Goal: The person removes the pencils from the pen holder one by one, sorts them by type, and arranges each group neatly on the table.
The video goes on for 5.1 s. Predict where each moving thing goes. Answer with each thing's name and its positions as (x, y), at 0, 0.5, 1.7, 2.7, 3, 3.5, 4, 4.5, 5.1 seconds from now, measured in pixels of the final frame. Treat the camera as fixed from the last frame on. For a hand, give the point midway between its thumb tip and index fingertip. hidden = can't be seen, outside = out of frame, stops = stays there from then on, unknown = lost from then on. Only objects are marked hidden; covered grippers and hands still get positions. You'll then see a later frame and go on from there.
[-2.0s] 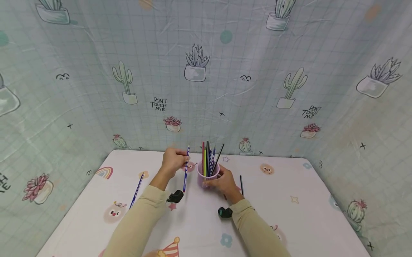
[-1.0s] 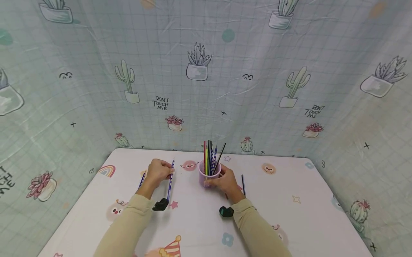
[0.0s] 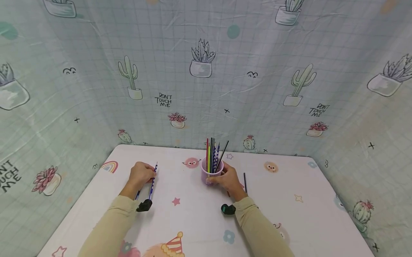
blue pencil with white pattern: (153, 182) (146, 184) (142, 188) stops
left hand: (153, 174) (146, 176) (142, 177) (187, 166) (198, 165) (208, 165) stops
right hand: (210, 171) (210, 170) (210, 171) (210, 171) (210, 171) (210, 171) (210, 172) (220, 169) (225, 155)

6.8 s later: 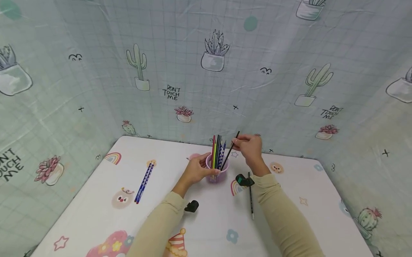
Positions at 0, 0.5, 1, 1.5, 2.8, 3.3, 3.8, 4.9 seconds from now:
black pencil with white eraser: (230, 151) (235, 145) (244, 143) (249, 145) (261, 152) (265, 161) (264, 169) (261, 185)
right hand: (233, 139) (239, 130) (250, 126) (253, 127) (262, 132) (263, 143) (262, 150) (257, 167)

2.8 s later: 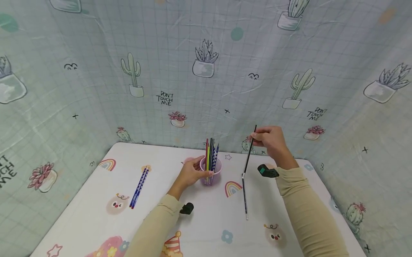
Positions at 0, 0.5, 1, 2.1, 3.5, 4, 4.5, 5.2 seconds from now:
black pencil with white eraser: (250, 151) (252, 159) (252, 165) (249, 181) (245, 191) (243, 191) (247, 185) (247, 185)
right hand: (252, 133) (254, 144) (253, 151) (249, 167) (245, 180) (245, 179) (242, 173) (222, 168)

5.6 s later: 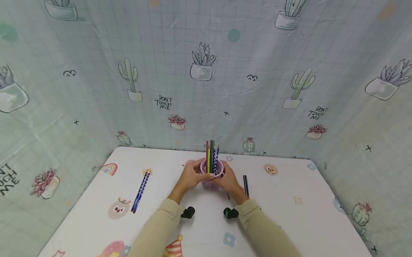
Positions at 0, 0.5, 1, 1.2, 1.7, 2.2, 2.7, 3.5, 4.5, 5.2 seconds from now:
neon yellow pencil: (209, 161) (209, 161) (209, 161) (209, 161) (209, 161) (209, 161) (209, 161) (209, 161) (211, 158) (196, 150)
red striped pencil: (207, 159) (207, 159) (207, 159) (207, 159) (207, 158) (204, 151) (206, 156) (210, 159) stops
left hand: (208, 167) (210, 167) (203, 158) (204, 155) (206, 151) (203, 141) (205, 148) (211, 154) (210, 147) (193, 135)

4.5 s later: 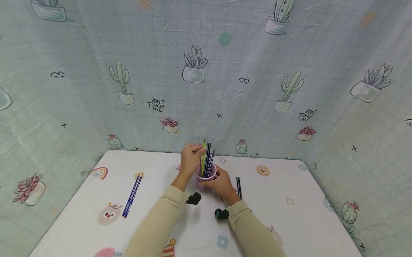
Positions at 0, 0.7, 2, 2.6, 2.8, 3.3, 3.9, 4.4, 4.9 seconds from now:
neon yellow pencil: (203, 160) (188, 151) (149, 175) (140, 183) (138, 186) (135, 193) (135, 195) stops
left hand: (203, 148) (185, 136) (151, 159) (142, 171) (140, 175) (138, 181) (137, 183) (146, 173) (173, 168)

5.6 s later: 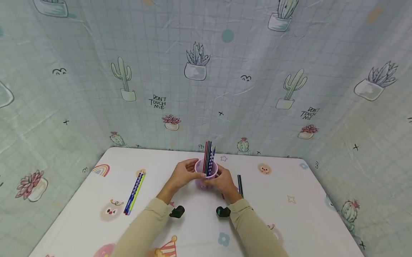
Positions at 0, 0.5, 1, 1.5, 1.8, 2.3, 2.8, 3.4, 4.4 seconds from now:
red striped pencil: (205, 159) (205, 159) (205, 159) (205, 159) (205, 159) (204, 160) (207, 145) (236, 143) (251, 170)
right hand: (204, 173) (204, 172) (214, 167) (213, 148) (207, 143) (203, 142) (211, 123) (235, 115) (249, 146)

